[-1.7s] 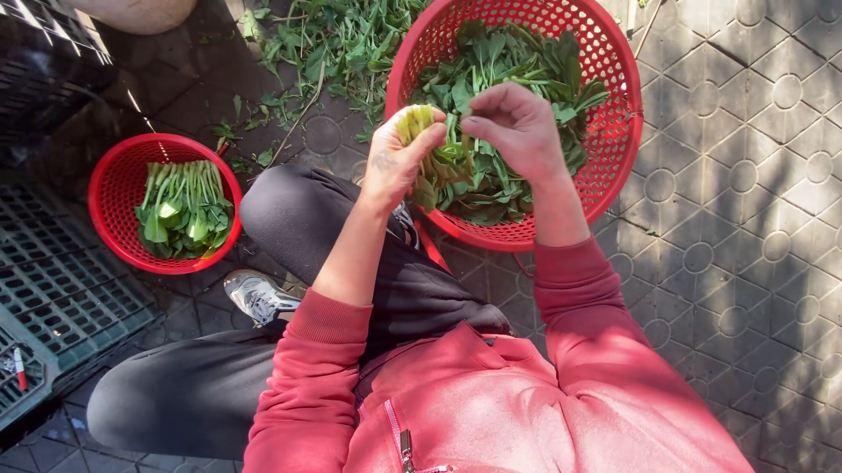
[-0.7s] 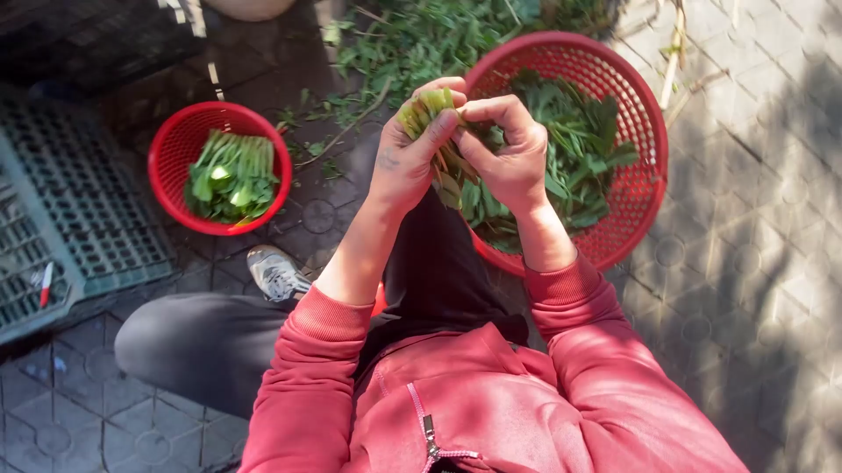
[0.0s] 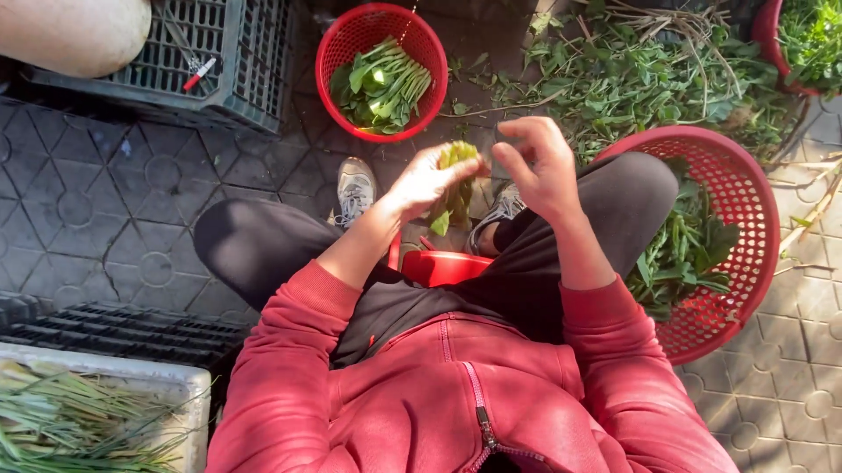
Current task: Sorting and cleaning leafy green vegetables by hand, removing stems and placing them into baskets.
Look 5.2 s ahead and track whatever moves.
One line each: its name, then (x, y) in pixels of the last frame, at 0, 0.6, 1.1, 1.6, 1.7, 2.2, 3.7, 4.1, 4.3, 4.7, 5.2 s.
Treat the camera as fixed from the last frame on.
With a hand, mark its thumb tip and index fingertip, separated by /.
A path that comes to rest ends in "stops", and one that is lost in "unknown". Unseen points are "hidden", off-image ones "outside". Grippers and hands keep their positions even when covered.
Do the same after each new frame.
bunch of leafy green stems: (454, 181) (456, 191) outside (395, 105) (396, 92) (401, 88) (393, 86) stops
left hand: (486, 165)/(484, 159) (478, 195)/(484, 149) (432, 1)/outside (389, 131)/(380, 111) (391, 118)/(380, 98) (399, 91)/(387, 64) (385, 88)/(380, 74) (393, 85)/(384, 57) (395, 90)/(383, 65) (398, 102)/(384, 70) (388, 100)/(364, 57)
right hand: (492, 148)/(495, 127) (465, 153)/(468, 149) outside (409, 76)/(407, 95) (422, 62)/(414, 83) (414, 79)/(414, 62) (395, 102)/(400, 76) (405, 67)/(399, 45) (410, 74)/(410, 55) (400, 61)/(398, 41) (458, 29)/(448, 13)

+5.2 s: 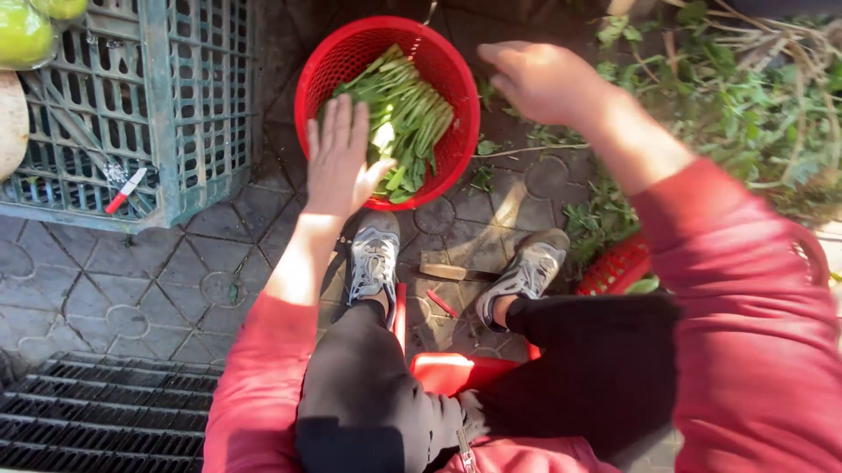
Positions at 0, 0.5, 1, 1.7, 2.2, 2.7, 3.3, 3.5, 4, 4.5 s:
bunch of leafy green stems: hidden hidden hidden (625, 407) (649, 426) (643, 427) (657, 428) (661, 437) (661, 424) (662, 421)
left hand: (392, 165)/(359, 104) (293, 308)/(305, 278) (269, 339)/(277, 318) (329, 358)/(331, 339) (717, 446)/(714, 438) (691, 413)/(694, 412) (690, 407)/(703, 400) (690, 404)/(704, 399) (694, 399)/(690, 402) (698, 394)/(694, 395)
right hand: (498, 83)/(484, 49) (633, 380)/(644, 359) (575, 391)/(580, 373) (632, 399)/(627, 394) (633, 425)/(640, 415) (634, 347)/(642, 344) (695, 435)/(709, 441) (701, 445)/(709, 449) (693, 372)/(693, 366) (657, 351)/(663, 352)

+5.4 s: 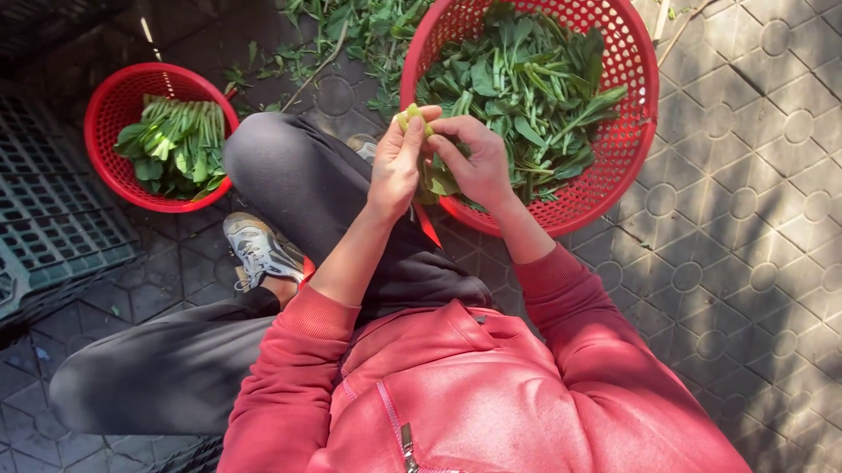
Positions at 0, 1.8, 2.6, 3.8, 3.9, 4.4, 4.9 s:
bunch of leafy green stems: (428, 158) (181, 217) (222, 213) (378, 66) (441, 74) (392, 98) (430, 106)
large red perforated basket: (530, 108) (530, 108) (530, 108) (540, 94) (540, 90) (537, 81) (537, 81)
left hand: (418, 123)/(434, 113) (146, 186)/(168, 165) (207, 183)/(222, 185) (337, 9)/(362, 17) (409, 15)/(426, 23) (364, 47)/(378, 54) (425, 60)/(439, 64)

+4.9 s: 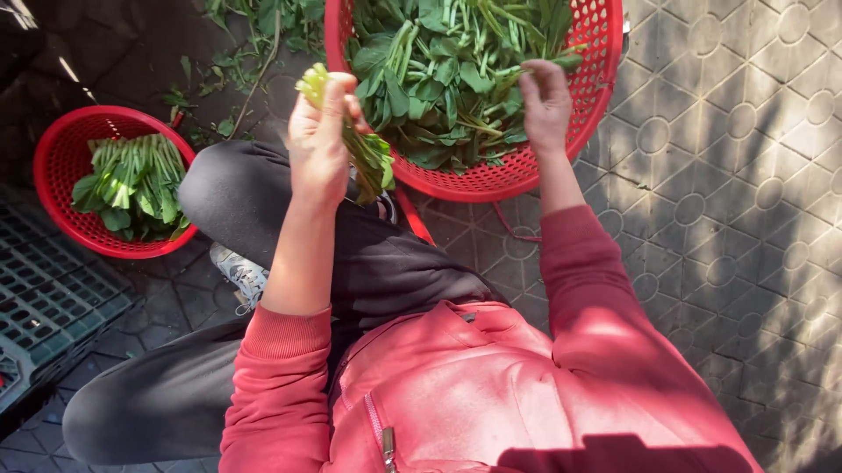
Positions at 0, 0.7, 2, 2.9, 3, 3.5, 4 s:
bunch of leafy green stems: (353, 131) (334, 136) (333, 127) (324, 133) (325, 131) (340, 113) (364, 137)
left hand: (332, 85)/(351, 83) (317, 90)/(324, 77) (296, 79)/(315, 69) (308, 86)/(318, 82) (307, 84)/(318, 87) (320, 77)/(329, 79) (370, 93)/(368, 87)
right hand: (520, 74)/(524, 62) (338, 114)/(319, 75) (415, 131)/(418, 124) (326, 114)/(319, 97) (334, 121)/(326, 100) (472, 47)/(482, 54) (501, 61)/(499, 47)

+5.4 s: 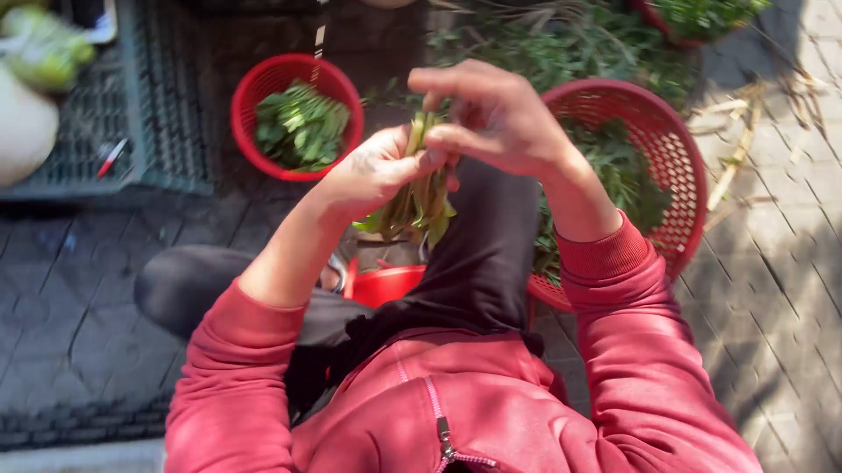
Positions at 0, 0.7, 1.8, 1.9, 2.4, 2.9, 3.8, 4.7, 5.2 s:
bunch of leafy green stems: (418, 184) (354, 249) (250, 47) (268, 90) (286, 83) (297, 110) (296, 109) hidden hidden
left hand: (442, 155)/(453, 162) (376, 222)/(383, 218) (264, 92)/(238, 55) (280, 122)/(267, 103) (291, 100)/(277, 88) (307, 121)/(287, 108) (295, 132)/(288, 92) (328, 115)/(293, 111) (315, 106)/(286, 112)
right hand: (432, 136)/(420, 88) (357, 201)/(359, 197) outside/(274, 13) (269, 49)/(275, 62) (324, 102)/(324, 98) (315, 119)/(305, 102) (301, 120)/(299, 97) (329, 122)/(341, 128) (316, 115)/(336, 112)

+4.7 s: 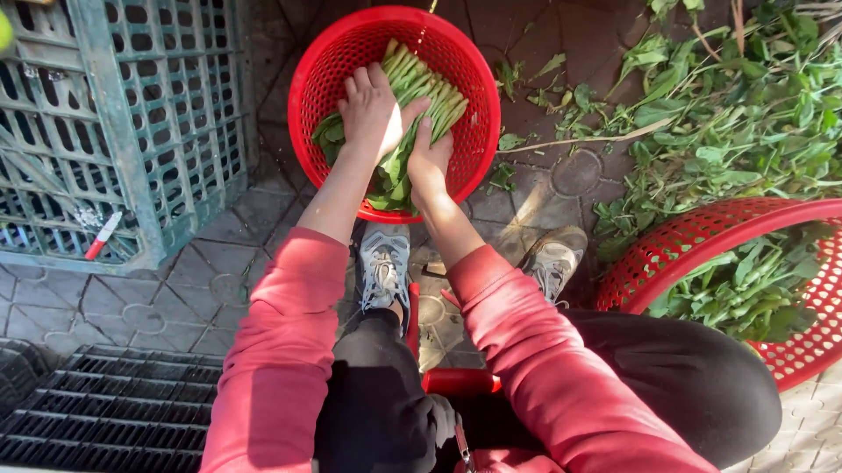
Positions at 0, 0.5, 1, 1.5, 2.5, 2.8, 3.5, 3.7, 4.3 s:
large red perforated basket: (737, 296) (737, 296) (737, 296) (737, 296) (737, 296) (737, 296) (737, 296) (737, 296) (669, 280)
left hand: (429, 96)/(373, 65) (414, 84)/(362, 69) (398, 73)/(347, 48) (380, 91)/(380, 84) (392, 111)/(374, 82) (382, 96)/(365, 75) (339, 180)/(336, 159) (322, 267)/(318, 242) outside
right hand: (431, 119)/(441, 113) (417, 113)/(444, 95) (420, 127)/(464, 100) (390, 104)/(394, 72) (397, 88)/(384, 43) (450, 108)/(452, 75) unknown

